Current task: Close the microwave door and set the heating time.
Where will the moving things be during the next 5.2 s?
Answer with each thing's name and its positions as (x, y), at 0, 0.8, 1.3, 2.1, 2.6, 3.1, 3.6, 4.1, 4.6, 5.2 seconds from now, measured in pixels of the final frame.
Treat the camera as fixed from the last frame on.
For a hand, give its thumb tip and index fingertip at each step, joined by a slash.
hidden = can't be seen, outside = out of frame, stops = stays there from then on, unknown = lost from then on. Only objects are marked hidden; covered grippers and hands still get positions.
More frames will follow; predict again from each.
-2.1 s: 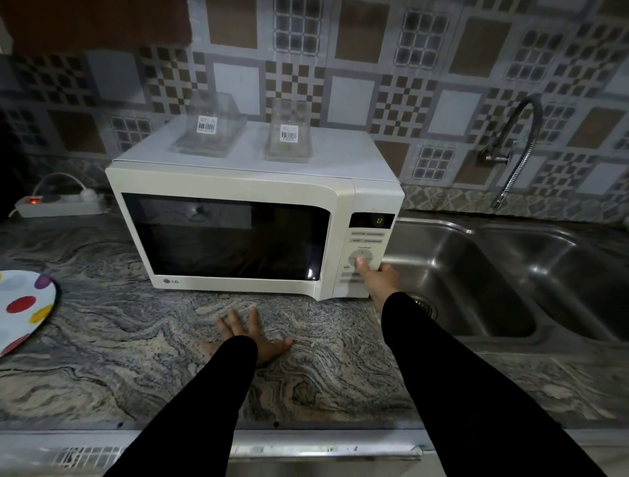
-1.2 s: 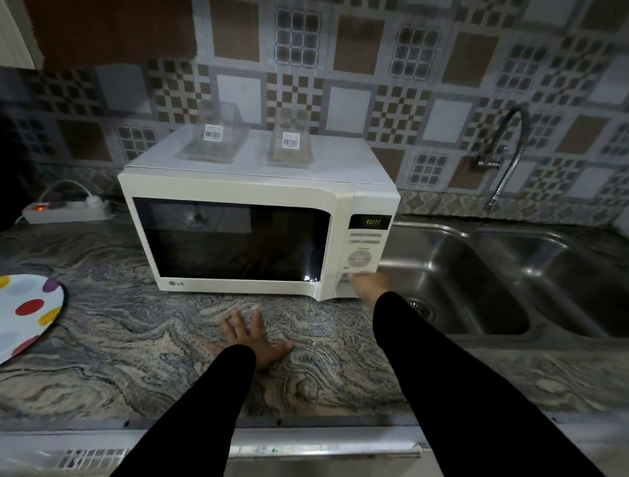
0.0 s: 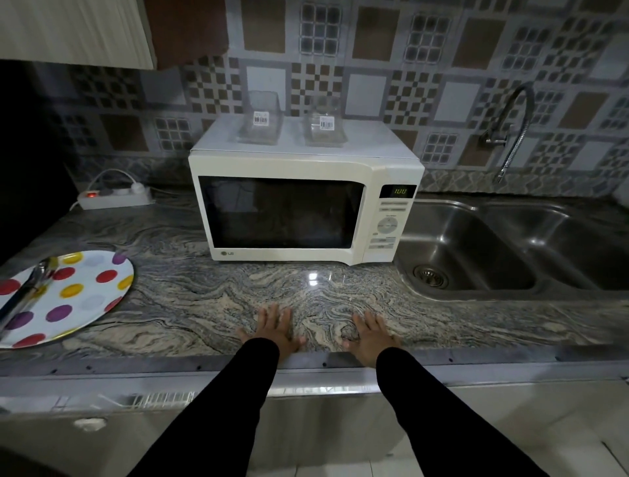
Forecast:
left hand: (306, 335)/(287, 306) (304, 337)/(287, 306) (303, 338)/(286, 307) (302, 338)/(287, 306) (302, 338)/(286, 306) (303, 338)/(287, 306) (302, 338)/(287, 306) (302, 336)/(287, 305) (301, 336)/(287, 304) (293, 334)/(289, 302)
right hand: (341, 339)/(355, 311) (342, 340)/(355, 311) (342, 341)/(356, 311) (343, 341)/(355, 311) (343, 341)/(355, 311) (342, 341)/(356, 311) (343, 341)/(356, 311) (342, 341)/(355, 310) (357, 335)/(356, 314) (364, 310)/(369, 307)

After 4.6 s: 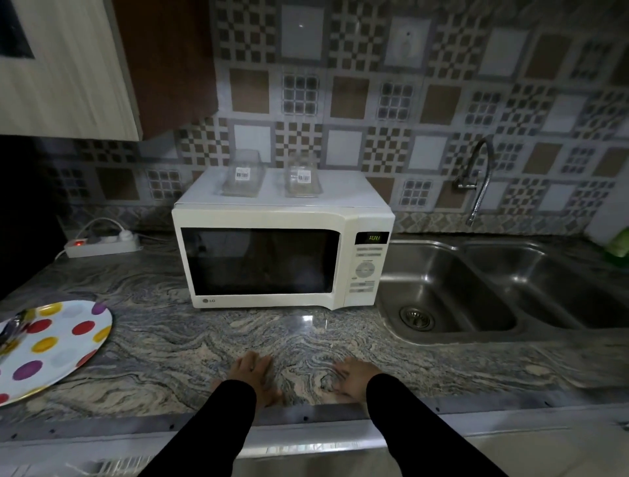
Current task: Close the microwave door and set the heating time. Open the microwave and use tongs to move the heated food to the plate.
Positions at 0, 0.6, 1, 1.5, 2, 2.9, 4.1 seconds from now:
left hand: (280, 387)/(267, 352) (272, 386)/(270, 349) (278, 378)/(271, 343) (296, 347)/(267, 325) (295, 350)/(264, 327) (308, 227)/(304, 208) (306, 212)/(289, 201)
right hand: (337, 385)/(337, 361) (345, 357)/(351, 353) (352, 328)/(350, 326) (366, 290)/(377, 288) (362, 292)/(370, 294) (329, 289)/(326, 281) (332, 294)/(337, 292)

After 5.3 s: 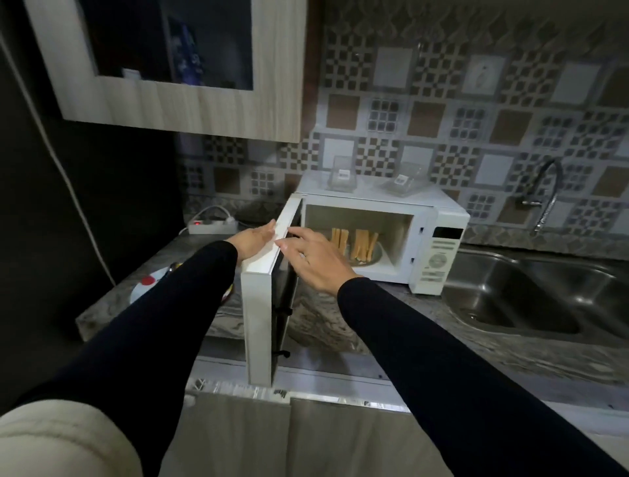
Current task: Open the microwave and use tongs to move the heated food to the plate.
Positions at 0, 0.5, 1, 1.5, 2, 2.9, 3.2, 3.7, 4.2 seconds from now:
white microwave door with dark window: (278, 283) (261, 283) (269, 271) stops
clear plastic sandwich container: (405, 179) (405, 179) (405, 179) (405, 179) (407, 179) (392, 175) (390, 176) stops
left hand: (274, 232)/(272, 228) (250, 236)/(254, 245) (275, 196)/(274, 192) (368, 191)/(361, 183) (395, 182)/(378, 173) (387, 180)/(371, 175) (355, 161)/(341, 155) (178, 185)/(172, 194) (120, 230)/(109, 235)
right hand: (283, 243)/(276, 242) (258, 237)/(254, 243) (298, 232)/(304, 237) (403, 195)/(412, 195) (420, 181)/(429, 174) (410, 171)/(409, 176) (394, 150)/(393, 155) (232, 182)/(233, 197) (146, 216)/(165, 219)

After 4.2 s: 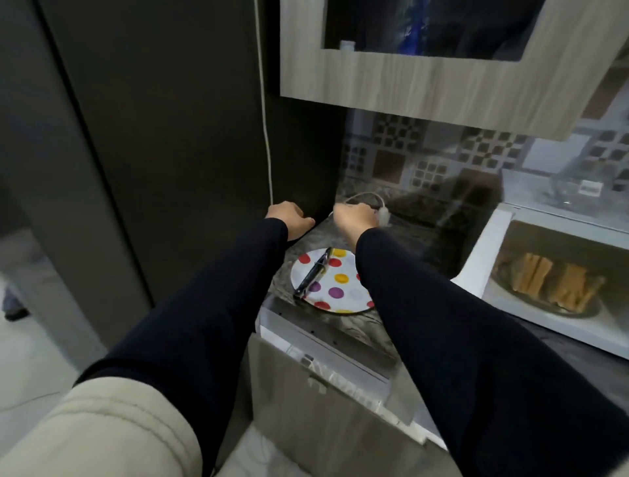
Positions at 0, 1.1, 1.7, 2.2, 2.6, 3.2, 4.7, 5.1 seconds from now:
polka-dot plate: (336, 280) (332, 282) (312, 298) (290, 358) (266, 412) outside (590, 404) (563, 390)
metal tongs: (313, 272) (308, 261) (273, 264) (238, 304) (225, 325) (308, 441) (501, 335) (490, 338)
left hand: (314, 217)/(300, 218) (308, 270)/(293, 266) (278, 282)/(258, 272) (245, 333)/(218, 325) (222, 371)/(197, 346) outside/(267, 466) (517, 370)/(491, 354) unknown
right hand: (339, 206)/(350, 210) (365, 308)/(365, 310) (358, 328)/(353, 321) (353, 397)/(348, 389) (342, 474)/(347, 454) outside outside (627, 438)/outside

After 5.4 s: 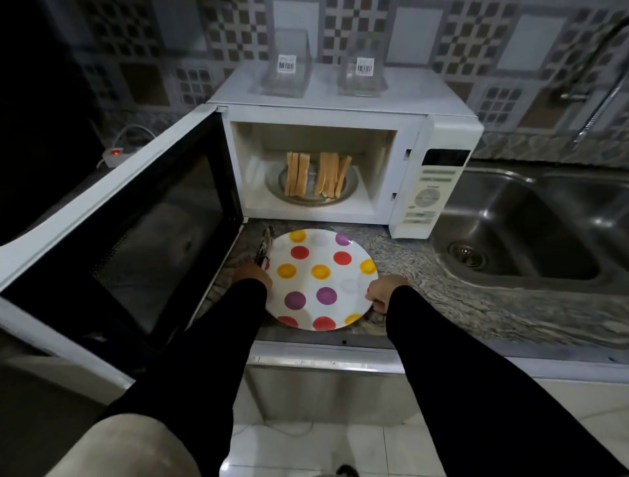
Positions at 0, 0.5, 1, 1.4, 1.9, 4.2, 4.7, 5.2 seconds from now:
metal tongs: (262, 256) (276, 226) (292, 213) (300, 197) (291, 194) (333, 191) (343, 192) (350, 246)
thick toasted sandwich: (332, 175) (332, 175) (332, 175) (332, 175) (332, 175) (330, 171) (338, 175) (346, 218)
left hand: (266, 273)/(251, 264) (283, 233)/(286, 243) (299, 181)/(308, 201) (318, 202)/(322, 212) (299, 190)/(313, 200) unknown
right hand: (367, 293)/(368, 284) (326, 251)/(334, 257) (300, 247)/(299, 246) (308, 232)/(309, 229) (290, 217)/(302, 206) (327, 190)/(335, 203) (338, 201)/(343, 218) (346, 253)/(353, 277)

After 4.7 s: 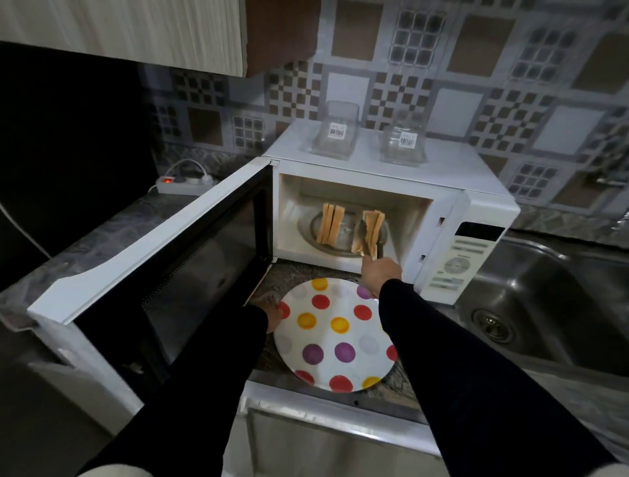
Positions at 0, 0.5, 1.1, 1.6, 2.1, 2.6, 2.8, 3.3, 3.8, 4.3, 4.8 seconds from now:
metal tongs: (374, 249) (377, 305) (368, 374) (373, 335) (352, 258) (335, 232) (332, 229) (337, 227) (340, 249) (340, 314) (338, 334)
thick toasted sandwich: (370, 231) (373, 278) (361, 344) stops
thin toasted sandwich: (330, 224) (330, 224) (330, 224) (330, 224) (330, 224) (330, 224) (333, 218) (336, 216) (341, 234) (343, 297) (335, 320)
left hand: (274, 307)/(268, 299) (273, 328)/(264, 315) (270, 337)/(261, 316) (273, 341)/(267, 320) (279, 303)/(273, 294) (286, 295)/(279, 284) (281, 297)/(275, 297) (281, 297)/(274, 293) (275, 313)/(273, 309) (284, 329)/(282, 304) (280, 332)/(281, 307)
right hand: (368, 257)/(371, 273) (372, 312)/(376, 337) (362, 385)/(368, 414) (372, 347)/(381, 390) (345, 267)/(352, 294) (325, 234)/(332, 251) (320, 234)/(326, 247) (331, 232)/(332, 242) (327, 247)/(335, 266) (335, 322)/(339, 340) (331, 346)/(339, 366)

